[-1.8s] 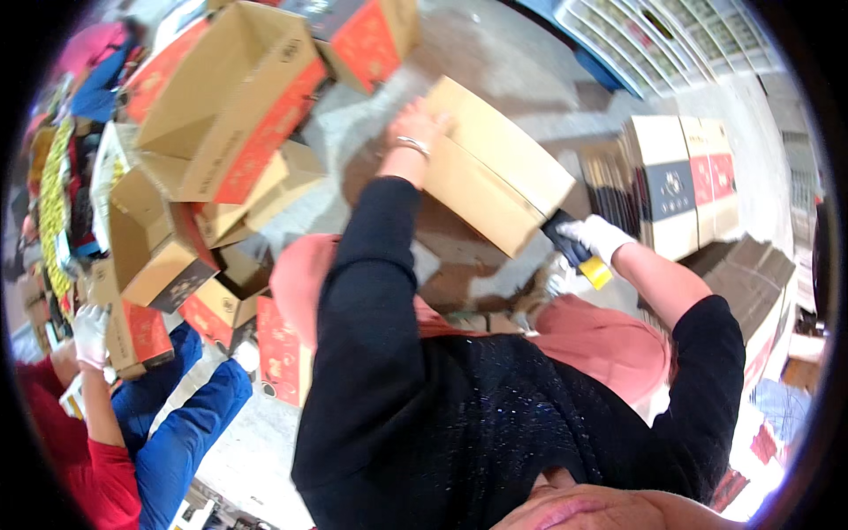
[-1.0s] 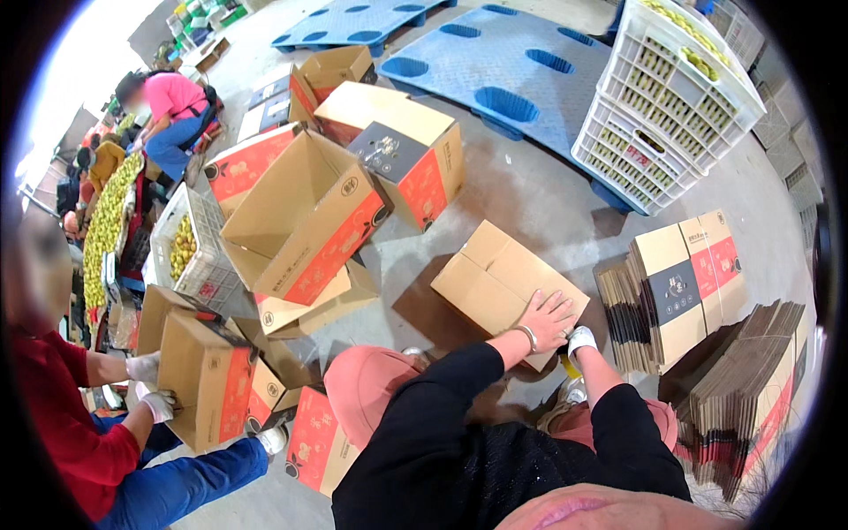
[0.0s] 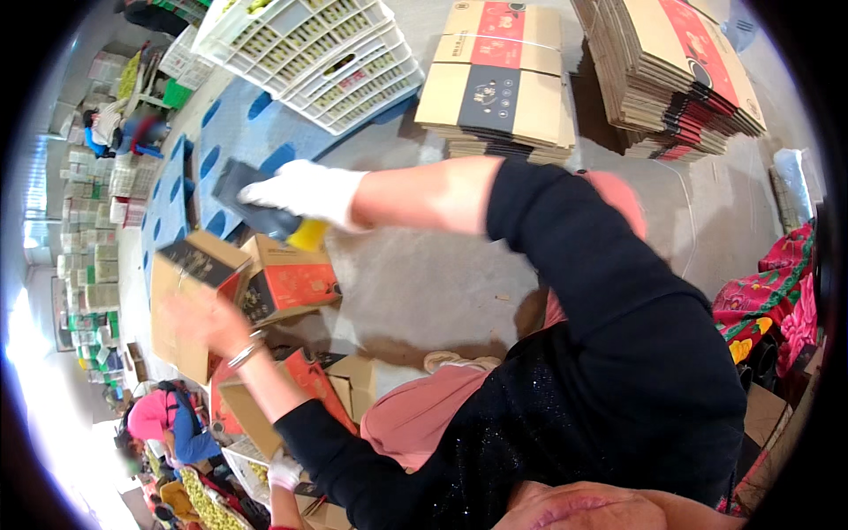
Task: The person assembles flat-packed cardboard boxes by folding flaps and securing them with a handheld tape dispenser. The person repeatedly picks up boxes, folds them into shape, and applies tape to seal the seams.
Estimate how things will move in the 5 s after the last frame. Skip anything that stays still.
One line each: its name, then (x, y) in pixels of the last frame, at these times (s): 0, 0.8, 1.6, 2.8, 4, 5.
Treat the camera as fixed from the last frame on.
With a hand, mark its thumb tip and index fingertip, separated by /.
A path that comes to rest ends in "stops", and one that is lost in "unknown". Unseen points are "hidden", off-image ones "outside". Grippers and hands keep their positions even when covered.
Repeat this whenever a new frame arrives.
assembled cardboard box: (196, 299) (208, 189) hidden hidden hidden hidden
black and yellow tape dispenser: (265, 208) (574, 77) (594, 120) outside (682, 33) (682, 33)
bundle of flat printed cartons: (497, 77) (499, 73) (478, 97) (455, 175) (449, 185) (457, 192)
left hand: (200, 287)/(173, 288) (519, 120)/(523, 135) (460, 159)/(457, 165) (430, 276)/(437, 275) (382, 269)/(389, 272) (419, 283)/(433, 278)
right hand: (255, 196)/(258, 209) (579, 77)/(576, 89) (596, 122)/(600, 135) (669, 21)/(679, 7) (549, 123)/(546, 121) (558, 120)/(551, 123)

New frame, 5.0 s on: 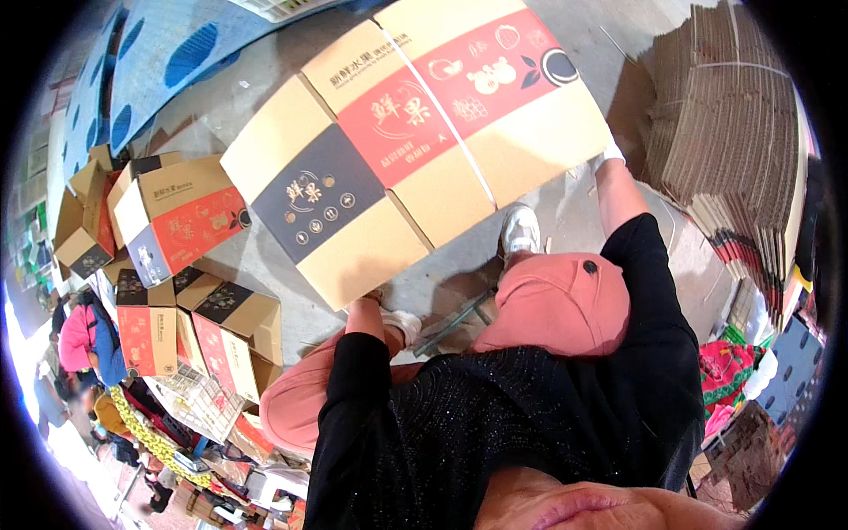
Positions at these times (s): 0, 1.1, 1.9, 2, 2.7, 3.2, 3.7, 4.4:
bundle of flat printed cartons: (413, 143) (409, 135) (393, 156) (391, 155) (388, 141) (376, 181) (396, 188) (389, 175)
left hand: (337, 251)/(356, 240) (327, 262)/(344, 253) (249, 278)/(261, 267) (268, 277)/(277, 269) (292, 270)/(301, 255) (202, 269)/(231, 241) (268, 250)/(268, 245) (303, 225)/(275, 205)
right hand: (587, 108)/(575, 104) (585, 127)/(569, 126) (573, 111)/(565, 107) (569, 124)/(558, 118) (560, 128)/(549, 125) (553, 75)/(536, 75) (534, 81)/(519, 91) (527, 72)/(535, 58)

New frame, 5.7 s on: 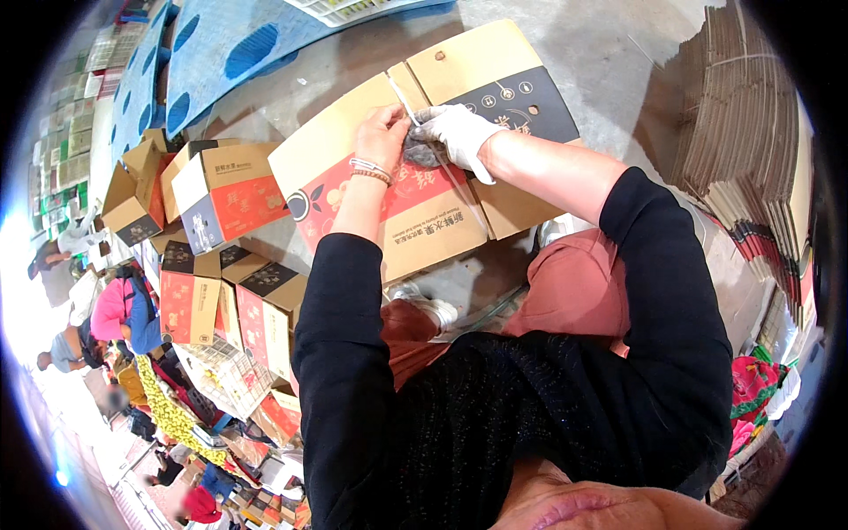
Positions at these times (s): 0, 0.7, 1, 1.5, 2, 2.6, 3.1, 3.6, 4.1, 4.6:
white plastic strap: (421, 130) (420, 116) (424, 115) (431, 118) (428, 118) (432, 121) (432, 146) (427, 157) stops
left hand: (405, 121)/(401, 108) (415, 125)/(412, 116) (413, 128)/(412, 117) (411, 131)/(412, 124) (411, 132)/(415, 123) (409, 125)/(409, 120) (417, 133)/(412, 125) (421, 133)/(424, 130) (429, 132)/(436, 128) (423, 131)/(420, 130)
right hand: (413, 127)/(404, 125) (415, 131)/(406, 126) (414, 135)/(406, 129) (413, 139)/(412, 141) (412, 144)/(413, 144) (412, 139)/(409, 139) (413, 135)/(406, 133) (422, 137)/(418, 117) (423, 130)/(417, 112) (420, 128)/(414, 111)

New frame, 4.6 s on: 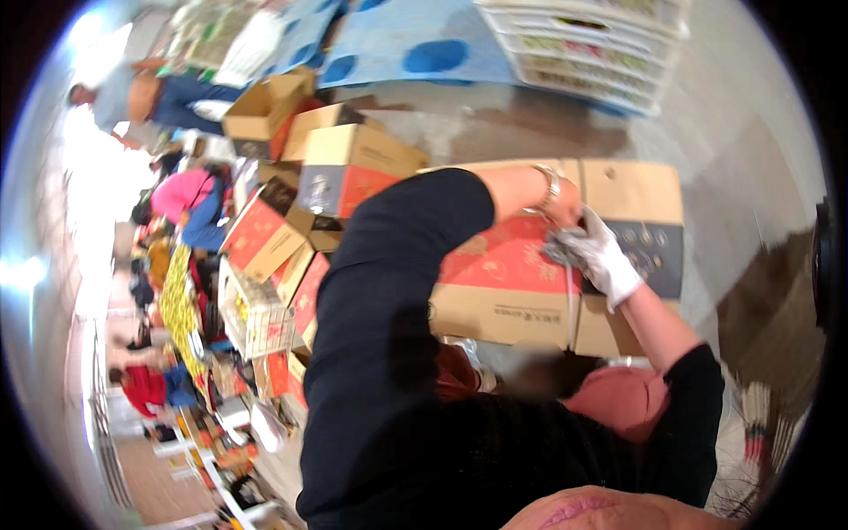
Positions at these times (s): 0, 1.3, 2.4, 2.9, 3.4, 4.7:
white plastic strap: (570, 276) (562, 274) (561, 273) (563, 272) (562, 274) (554, 225)
right hand: (565, 230)/(565, 210) (553, 242)/(562, 214) stops

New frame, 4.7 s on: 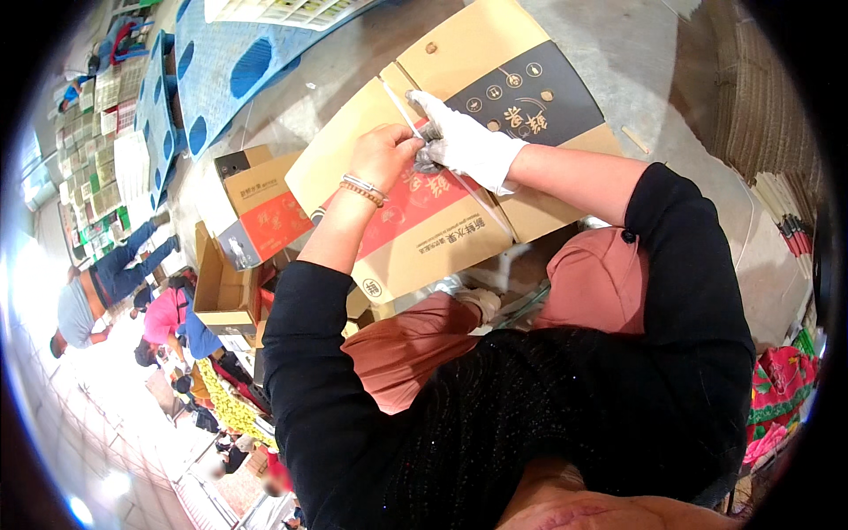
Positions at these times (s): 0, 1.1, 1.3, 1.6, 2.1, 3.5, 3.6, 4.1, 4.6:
bundle of flat printed cartons: (450, 159) (450, 159) (450, 159) (450, 159) (450, 159) (449, 166) (442, 169) (436, 189) (456, 189)
white plastic strap: (417, 135) (422, 134) (415, 126) (413, 123) (405, 111) (412, 130) (398, 130) (377, 128) (383, 133)
left hand: (418, 143)/(412, 141) (414, 133)/(402, 135) (353, 112)/(346, 111) (405, 124)/(396, 114) (318, 83)/(312, 87) (256, 136)/(256, 136) (266, 114)/(254, 110) (382, 164)/(356, 134) (377, 156)/(352, 137)
right hand: (428, 149)/(413, 100) (431, 148)/(414, 101) (427, 151)/(413, 104) (426, 147)/(418, 99) (422, 148)/(421, 138) (404, 166)/(424, 175) (402, 168)/(424, 174) (365, 154)/(383, 165) (383, 176)/(389, 172)

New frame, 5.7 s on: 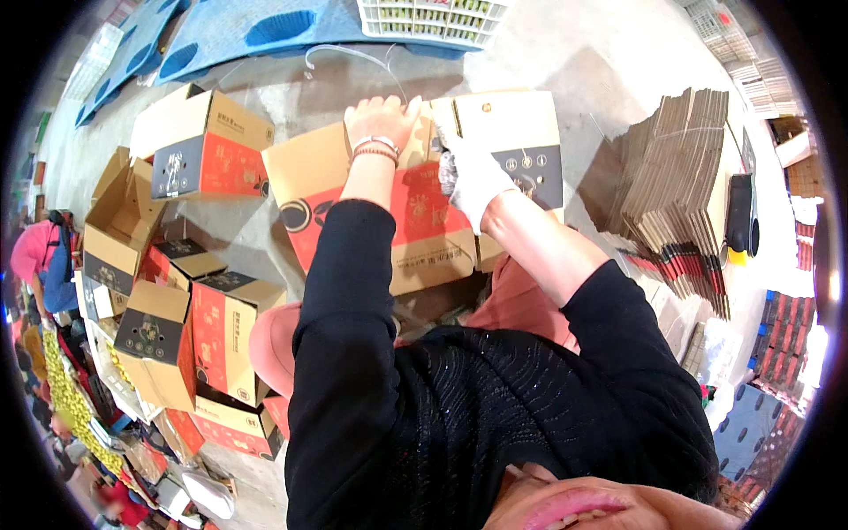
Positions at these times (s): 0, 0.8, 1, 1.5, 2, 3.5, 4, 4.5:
white plastic strap: (435, 130) (618, 242) (663, 257) (687, 343) hidden hidden hidden hidden
printed cardboard fruit carton: hidden (418, 188) (418, 188) (418, 188) (413, 184) (429, 207) (379, 209) (405, 193)
left hand: (416, 102)/(394, 110) (323, 208)/(305, 179) (327, 222)/(308, 187) (316, 225)/(288, 199) (291, 215)/(288, 203) (209, 316)/(216, 252) (214, 216)/(219, 195) (310, 220)/(280, 188)
right hand: (435, 149)/(438, 168) (706, 215)/(702, 193) (785, 290)/(790, 277) (765, 367)/(770, 363) (572, 177)/(570, 161) (635, 106)/(616, 78) (568, 203)/(548, 161) (340, 179)/(314, 137)

